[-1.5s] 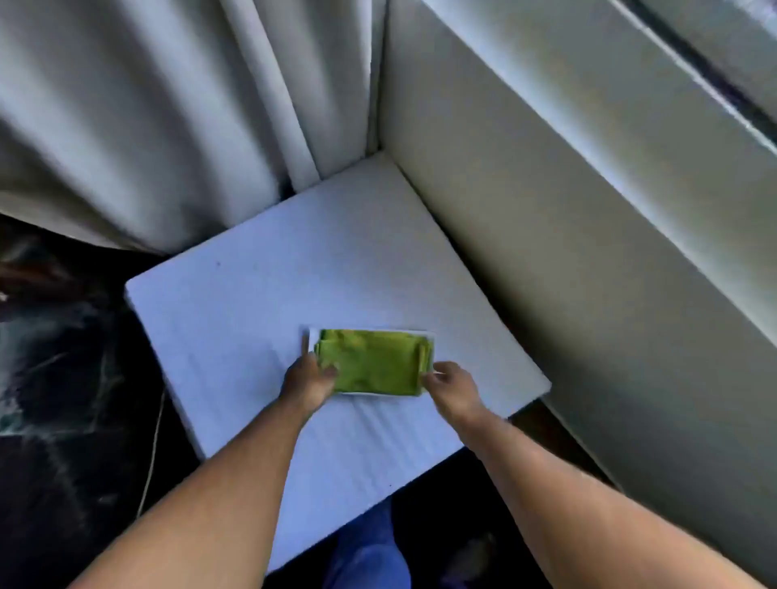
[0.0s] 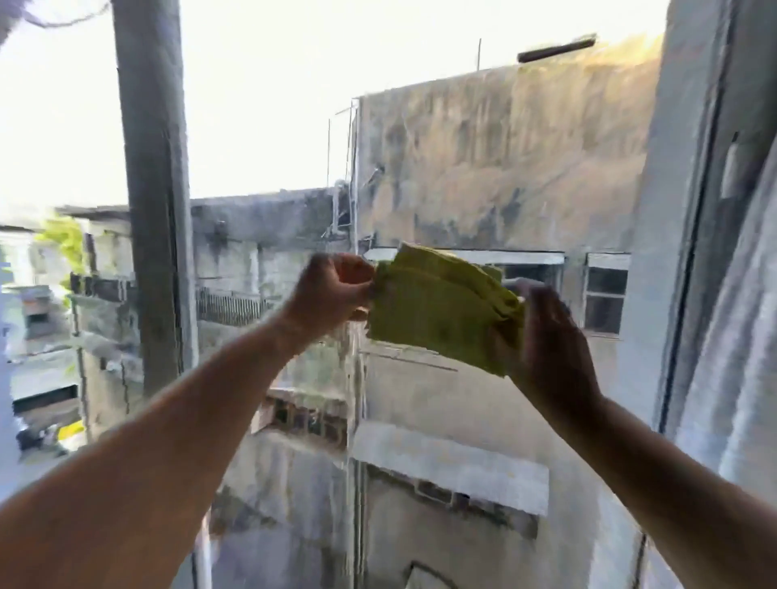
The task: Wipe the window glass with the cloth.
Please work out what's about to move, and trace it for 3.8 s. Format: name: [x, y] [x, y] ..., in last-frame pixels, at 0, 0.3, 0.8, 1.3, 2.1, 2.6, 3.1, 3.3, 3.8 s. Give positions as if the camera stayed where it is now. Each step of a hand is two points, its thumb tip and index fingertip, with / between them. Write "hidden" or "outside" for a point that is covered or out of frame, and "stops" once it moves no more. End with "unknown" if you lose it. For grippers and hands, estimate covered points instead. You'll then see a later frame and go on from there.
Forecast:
folded green cloth: [442, 310] [448, 282] [498, 283] [493, 261] [451, 271] [436, 289] [462, 300] [538, 260] [586, 259]
left hand: [388, 287]/[382, 289] [385, 221]/[378, 215] [383, 182]/[380, 136] stops
right hand: [484, 327]/[505, 286] [440, 328]/[402, 301] [460, 287]/[454, 240] [461, 249]/[462, 208] [419, 264]/[406, 236] [408, 279]/[398, 250] [429, 300]/[416, 264] [516, 231]/[560, 200] [567, 226]/[610, 189]

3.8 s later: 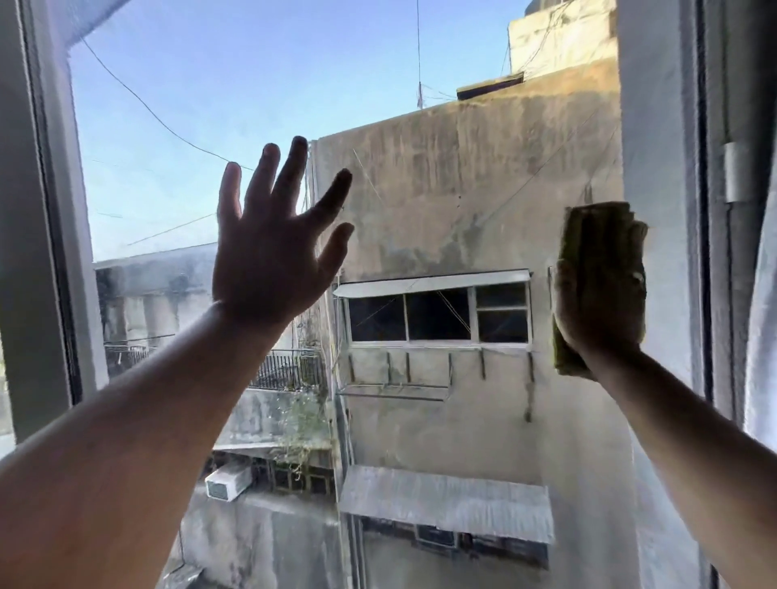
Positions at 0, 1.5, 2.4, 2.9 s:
folded green cloth: [599, 288] [499, 384] [509, 289] [409, 479]
left hand: [342, 224]/[336, 174] [377, 240]/[365, 174] [372, 237]/[359, 173] [373, 486]/[318, 431]
right hand: [571, 252]/[611, 206] [471, 387]/[435, 355] [466, 290]/[455, 235] [367, 484]/[360, 420]

